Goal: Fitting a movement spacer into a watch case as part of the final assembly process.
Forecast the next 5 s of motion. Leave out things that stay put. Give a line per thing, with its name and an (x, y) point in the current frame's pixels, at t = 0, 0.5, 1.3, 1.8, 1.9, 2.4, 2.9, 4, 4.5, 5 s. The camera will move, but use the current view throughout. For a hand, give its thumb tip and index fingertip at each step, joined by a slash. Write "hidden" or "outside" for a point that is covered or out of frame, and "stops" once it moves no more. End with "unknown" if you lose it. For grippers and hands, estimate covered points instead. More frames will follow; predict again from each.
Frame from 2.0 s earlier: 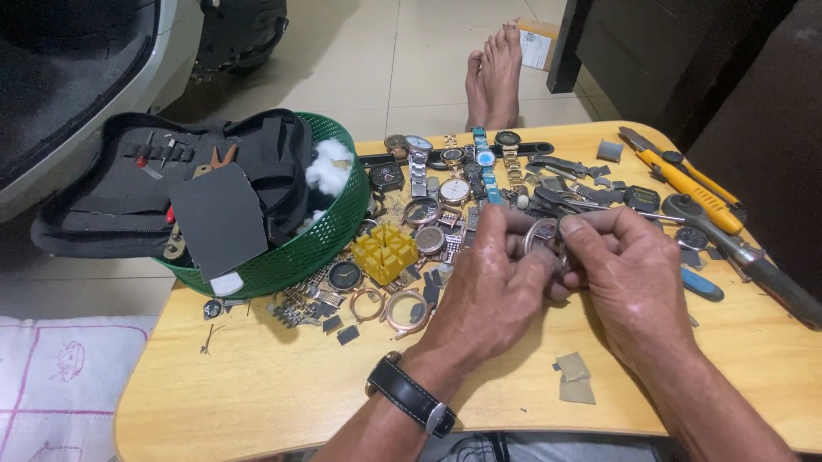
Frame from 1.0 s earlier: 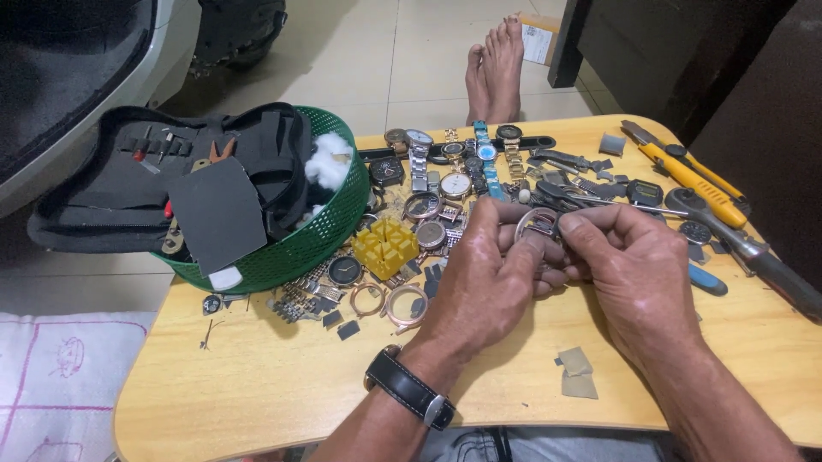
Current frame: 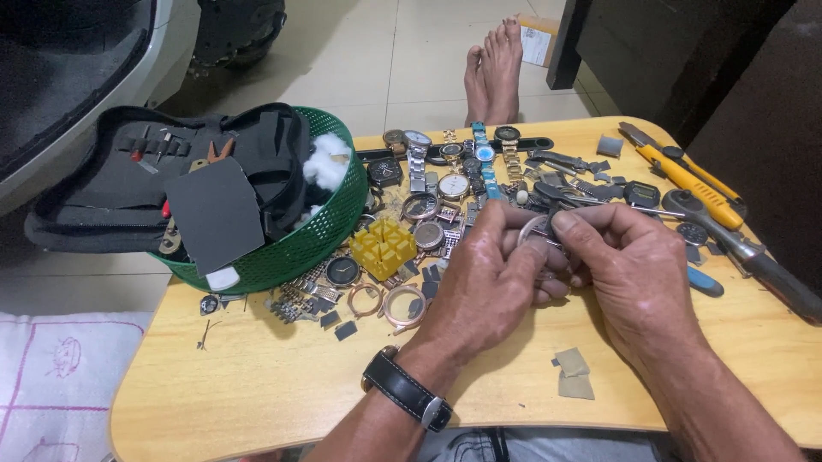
silver watch case ring: (541, 239) (544, 237) (537, 237) (544, 242) (543, 244) (544, 241) (539, 242) (538, 246) (536, 261) (540, 257)
left hand: (541, 244)/(544, 224) (549, 246)/(546, 227) (534, 236)/(534, 215) (548, 250)/(550, 233) (550, 249)/(551, 234) (550, 247)/(549, 228) (531, 235)/(531, 214) (530, 234)/(534, 220) (536, 240)/(543, 244) (528, 244)/(542, 233)

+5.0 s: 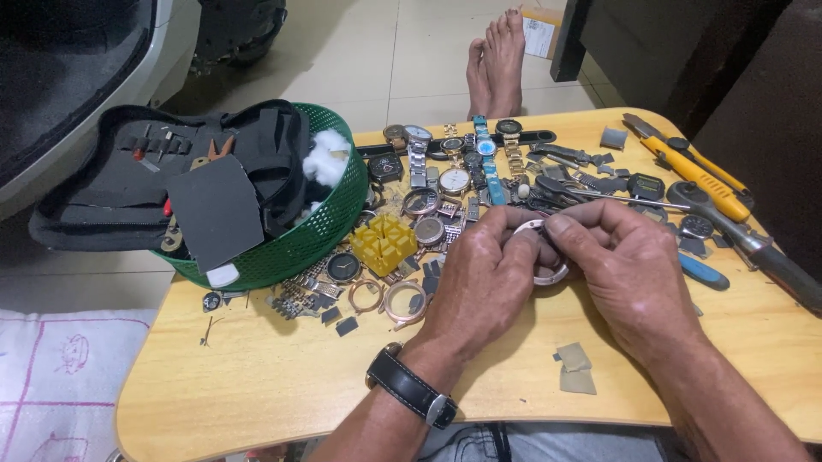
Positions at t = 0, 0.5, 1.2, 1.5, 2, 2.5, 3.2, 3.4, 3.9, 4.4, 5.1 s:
silver watch case ring: (539, 252) (539, 256) (542, 258) (527, 243) (534, 252) (528, 232) (531, 236) (540, 244) stops
left hand: (526, 238)/(541, 227) (531, 236)/(535, 231) (533, 237)/(537, 232) (514, 227)/(519, 219) (529, 232)/(537, 228) (513, 225)/(512, 209) (520, 230)/(522, 219) (527, 239)/(532, 227) (522, 235)/(521, 230) (525, 237)/(532, 215) (527, 234)/(530, 217)
right hand: (559, 230)/(554, 225) (557, 230)/(553, 226) (560, 225)/(555, 220) (571, 226)/(565, 219) (558, 227)/(561, 221) (561, 231)/(565, 219) (568, 233)/(556, 209) (568, 227)/(558, 210) (571, 238)/(561, 197) (577, 220)/(570, 213) (586, 222)/(582, 204)

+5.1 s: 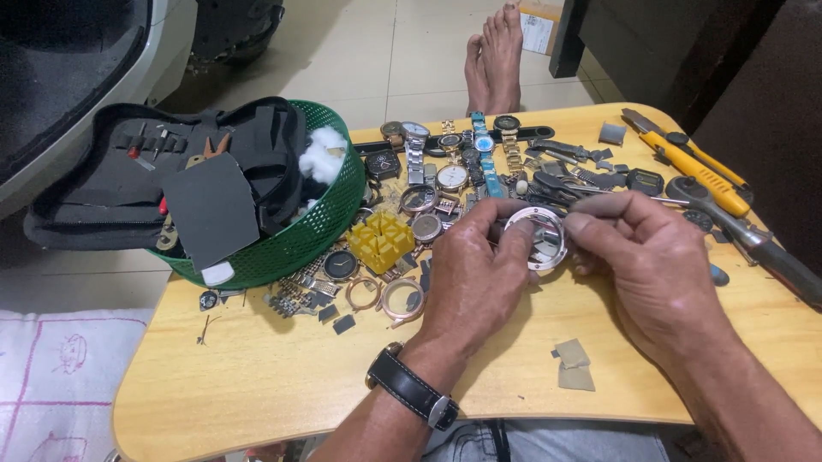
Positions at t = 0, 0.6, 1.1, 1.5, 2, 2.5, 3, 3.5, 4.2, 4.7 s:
silver watch case ring: (536, 239) (528, 234) (537, 243) (536, 246) (536, 229) (549, 251) (525, 229) (547, 259) (546, 256) (551, 262)
left hand: (526, 231)/(530, 213) (519, 225)/(521, 192) (555, 245)/(557, 243) (541, 241)/(551, 254) (523, 224)/(527, 195) (534, 236)/(550, 216) (509, 219)/(517, 191) (532, 240)/(547, 227) (530, 238)/(547, 227) (536, 242)/(551, 238)
right hand: (586, 219)/(582, 201) (583, 223)/(583, 201) (586, 222)/(580, 207) (576, 224)/(566, 201) (587, 221)/(582, 221) (578, 219)/(576, 211) (592, 218)/(583, 210) (563, 229)/(557, 226) stops

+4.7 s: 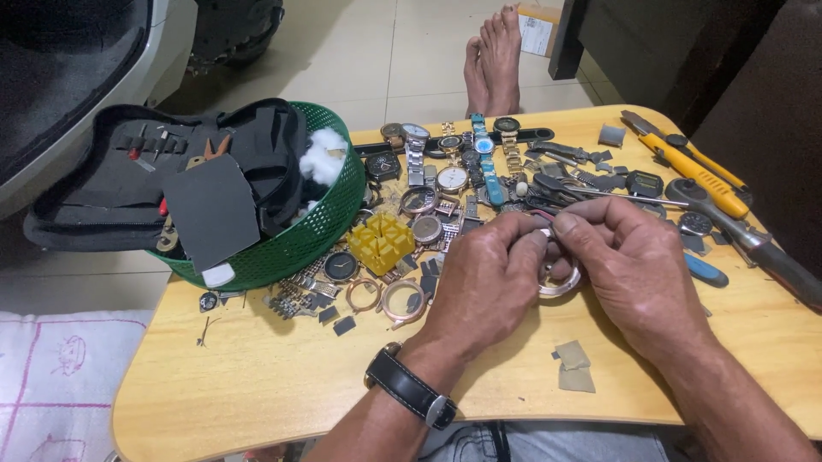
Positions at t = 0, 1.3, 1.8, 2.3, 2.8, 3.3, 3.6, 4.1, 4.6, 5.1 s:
silver watch case ring: (551, 262) (546, 246) (527, 225) (554, 248) (554, 256) (542, 236) (543, 240) (542, 236) (538, 232) (548, 240)
left hand: (536, 242)/(551, 238) (539, 232)/(549, 227) (518, 228)/(515, 189) (543, 238)/(554, 221) (547, 246)/(557, 233) (529, 230)/(538, 211) (533, 232)/(543, 212) (529, 226)/(540, 210) (524, 222)/(527, 197) (533, 232)/(544, 212)

